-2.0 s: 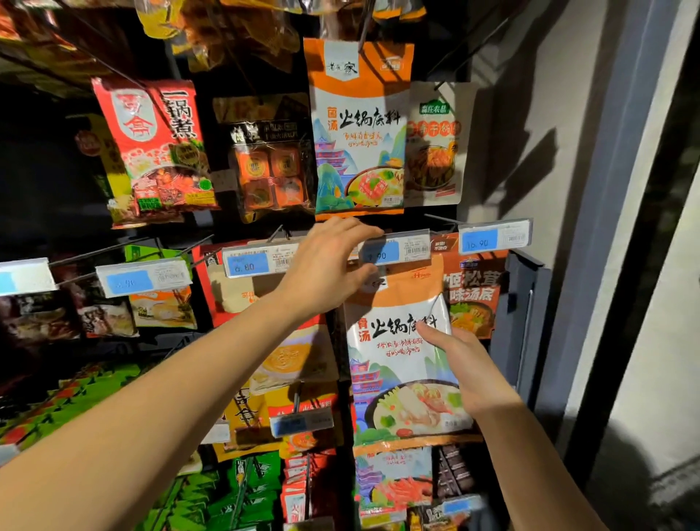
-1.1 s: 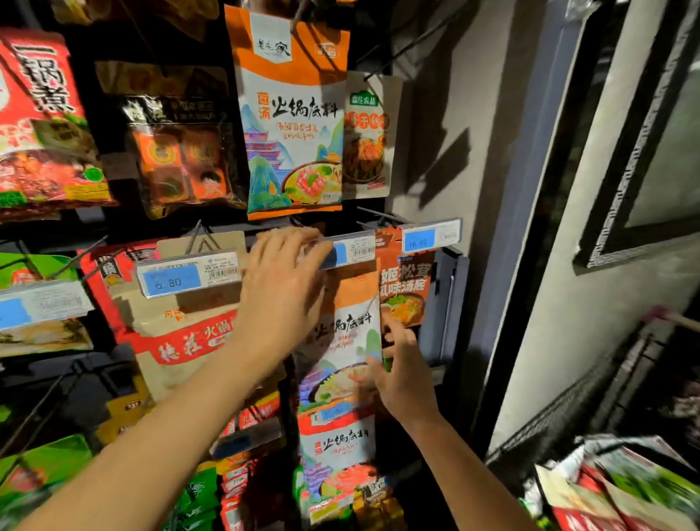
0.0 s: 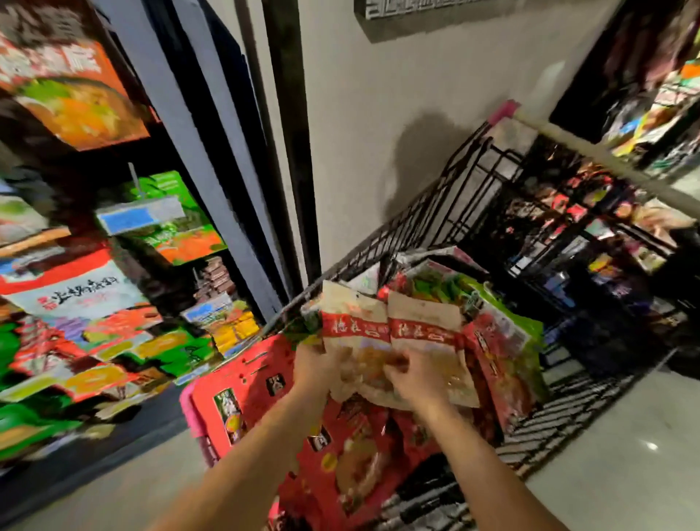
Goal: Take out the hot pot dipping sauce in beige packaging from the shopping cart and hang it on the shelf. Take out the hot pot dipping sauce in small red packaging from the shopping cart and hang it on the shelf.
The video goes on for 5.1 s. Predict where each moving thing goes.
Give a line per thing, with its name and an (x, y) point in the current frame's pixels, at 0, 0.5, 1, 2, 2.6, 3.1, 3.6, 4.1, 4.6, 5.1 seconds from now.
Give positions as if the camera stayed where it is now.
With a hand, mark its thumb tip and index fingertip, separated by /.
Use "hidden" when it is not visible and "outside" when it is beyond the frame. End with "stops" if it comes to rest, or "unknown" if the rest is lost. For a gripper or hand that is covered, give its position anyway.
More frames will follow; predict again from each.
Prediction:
beige dipping sauce packet: (354, 334) (379, 317) (506, 348) (426, 344) hidden hidden hidden hidden hidden hidden
beige dipping sauce packet: (429, 345) (451, 330) (419, 347) (357, 353) (435, 370) (420, 375) (408, 370) (399, 375) (431, 353) hidden
small red dipping sauce packet: (348, 449) (348, 449) (348, 449) (348, 449) (348, 449) (338, 438) (340, 434) (259, 360) (382, 379) (381, 371)
small red dipping sauce packet: hidden hidden hidden hidden hidden hidden outside outside outside (325, 522)
left hand: (345, 349)/(337, 351) (350, 320)/(358, 314) (410, 361)/(392, 351) (338, 369)/(340, 358) (331, 392)/(305, 371) (302, 427)/(288, 452) (337, 457)/(327, 458) (232, 380)/(237, 363) (355, 379)/(355, 385) (273, 478)/(251, 478)
right hand: (381, 367)/(386, 352) (418, 332)/(396, 330) (522, 355)/(520, 345) (422, 343)/(405, 337) (450, 378)/(451, 355) (435, 383)/(435, 361) (423, 380)/(423, 357) (413, 382)/(416, 360) (397, 384)/(396, 367) (390, 401)/(399, 369)

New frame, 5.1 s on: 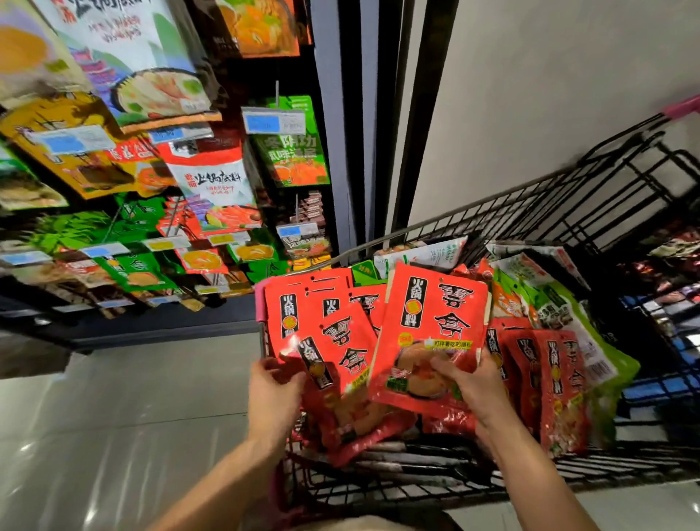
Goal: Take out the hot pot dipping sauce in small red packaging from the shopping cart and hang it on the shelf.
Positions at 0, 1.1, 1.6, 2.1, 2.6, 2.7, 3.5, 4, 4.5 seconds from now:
small red dipping sauce packet: (430, 339) (479, 359) hidden hidden hidden hidden hidden hidden hidden
small red dipping sauce packet: (339, 378) (427, 348) (435, 354) (413, 347) (341, 333) (268, 332) outside outside outside
small red dipping sauce packet: hidden (334, 329) (334, 329) (343, 355) (278, 312) (252, 298) outside outside outside
left hand: (304, 375)/(288, 366) (376, 318)/(376, 321) (377, 326)/(369, 326) (352, 365)/(339, 368) (287, 307)/(287, 312) (271, 303)/(276, 309) outside outside outside
right hand: (429, 361)/(449, 339) (458, 334)/(451, 324) (422, 367)/(443, 336) (425, 364)/(439, 334) (378, 349)/(390, 317) (350, 340)/(370, 303) (8, 226)/(70, 210) outside outside

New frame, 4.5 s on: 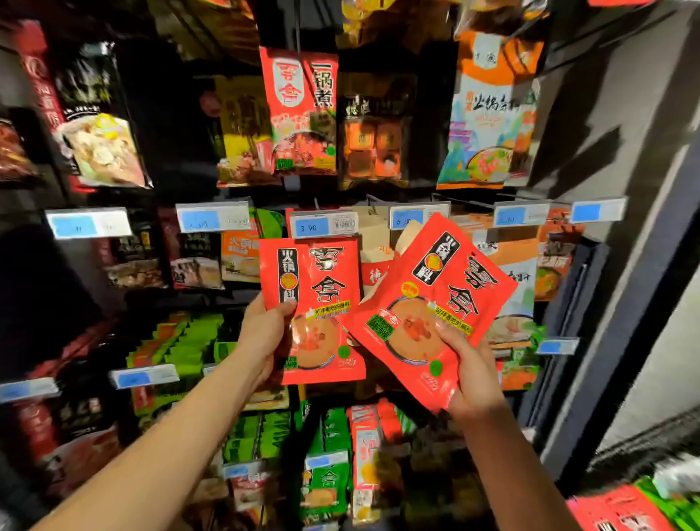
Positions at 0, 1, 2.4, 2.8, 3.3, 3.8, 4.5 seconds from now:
beige dipping sauce packet: (407, 239) (402, 229) (399, 233) (394, 233) hidden hidden hidden
small red dipping sauce packet: hidden hidden hidden hidden hidden (433, 314) (422, 347)
small red dipping sauce packet: (430, 309) (422, 302) (418, 302) (413, 304) (377, 324) (366, 318) (326, 324)
small red dipping sauce packet: (314, 309) (309, 294) (306, 291) (309, 280) (274, 246) stops
left hand: (294, 306)/(299, 290) (302, 287)/(304, 271) (298, 273)/(301, 271) (299, 273)/(299, 273) (373, 312)/(358, 306) (351, 301)/(346, 297) (309, 320)/(311, 304)
right hand: (433, 324)/(444, 305) (420, 317)/(436, 299) (420, 317)/(436, 299) (415, 320)/(433, 298) (384, 342)/(401, 320) (391, 331)/(401, 320) (424, 350)/(430, 337)

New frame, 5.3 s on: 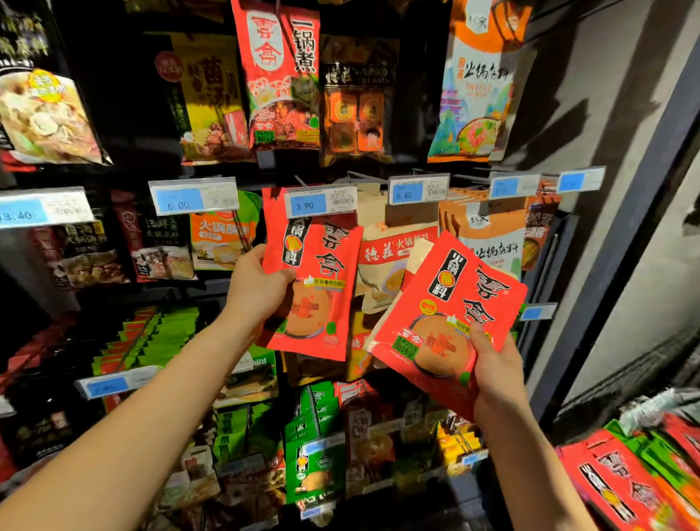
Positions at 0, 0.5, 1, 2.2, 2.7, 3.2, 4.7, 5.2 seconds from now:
beige dipping sauce packet: (413, 268) (411, 256) (390, 254) (423, 303) (423, 314) (427, 310) (419, 317) (411, 295)
small red dipping sauce packet: (446, 323) (445, 313) (427, 310) (353, 308) (323, 285) (318, 274) (314, 256) (314, 256)
small red dipping sauce packet: (312, 285) (312, 278) (306, 264) (289, 224) hidden hidden hidden hidden
left hand: (296, 269)/(295, 252) (288, 277)/(290, 259) (291, 269)/(287, 266) (319, 293)/(323, 285) (284, 270)/(291, 254) (285, 262)/(293, 249) (361, 270)/(353, 276) (392, 278)/(384, 262)
right hand: (473, 319)/(476, 311) (475, 312)/(476, 303) (458, 307)/(459, 296) (416, 323)/(410, 312) (451, 311)/(441, 299) (461, 308)/(450, 294) (464, 313)/(454, 301) (500, 297)/(485, 291)

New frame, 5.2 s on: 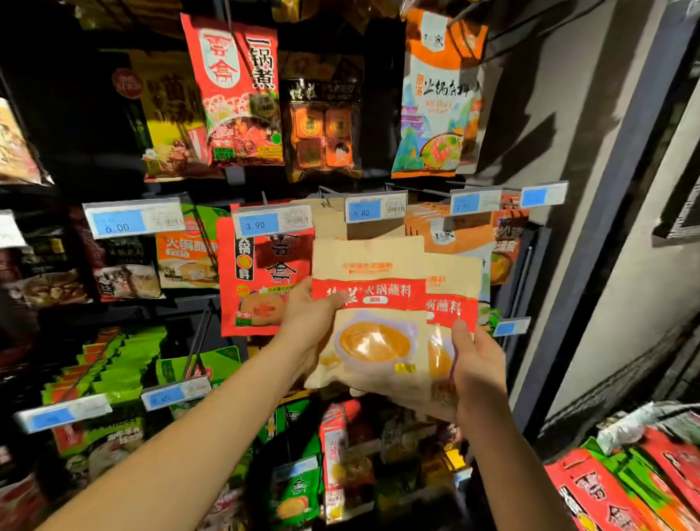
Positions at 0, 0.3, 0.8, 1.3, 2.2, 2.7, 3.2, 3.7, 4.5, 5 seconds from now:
beige dipping sauce packet: (454, 328) (463, 318) (463, 312) (482, 304) (487, 291) (478, 290) (387, 295) (375, 287) (370, 289) (360, 283)
beige dipping sauce packet: (370, 315) (374, 295) (372, 285) (369, 284) (368, 281) (358, 271) hidden hidden hidden hidden
left hand: (350, 298)/(343, 282) (350, 273)/(344, 261) (346, 269)/(336, 258) (348, 269)/(337, 258) (346, 263)/(335, 253) (338, 264)/(328, 260) (356, 218)/(355, 195) stops
right hand: (459, 317)/(445, 311) (488, 308)/(472, 308) (497, 299)/(481, 295) (522, 292)/(504, 285) (525, 280)/(507, 273) (516, 276)/(499, 269) (412, 277)/(403, 273) (400, 263)/(394, 262) (397, 265)/(388, 265) (378, 296)/(386, 286)

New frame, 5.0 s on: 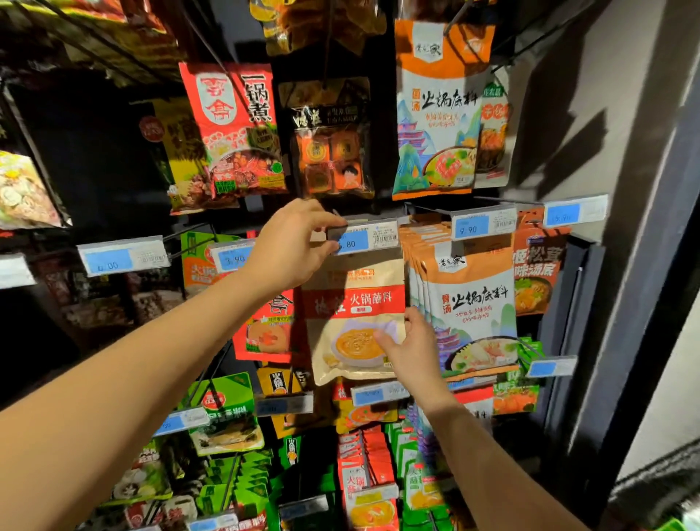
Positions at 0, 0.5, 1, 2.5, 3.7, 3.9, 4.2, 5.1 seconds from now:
beige dipping sauce packet: (357, 315) (369, 330) stops
left hand: (339, 242)/(343, 219) (389, 324)/(392, 310) outside outside outside outside outside outside
right hand: (376, 330)/(387, 318) (438, 378)/(448, 370) outside outside outside outside outside outside

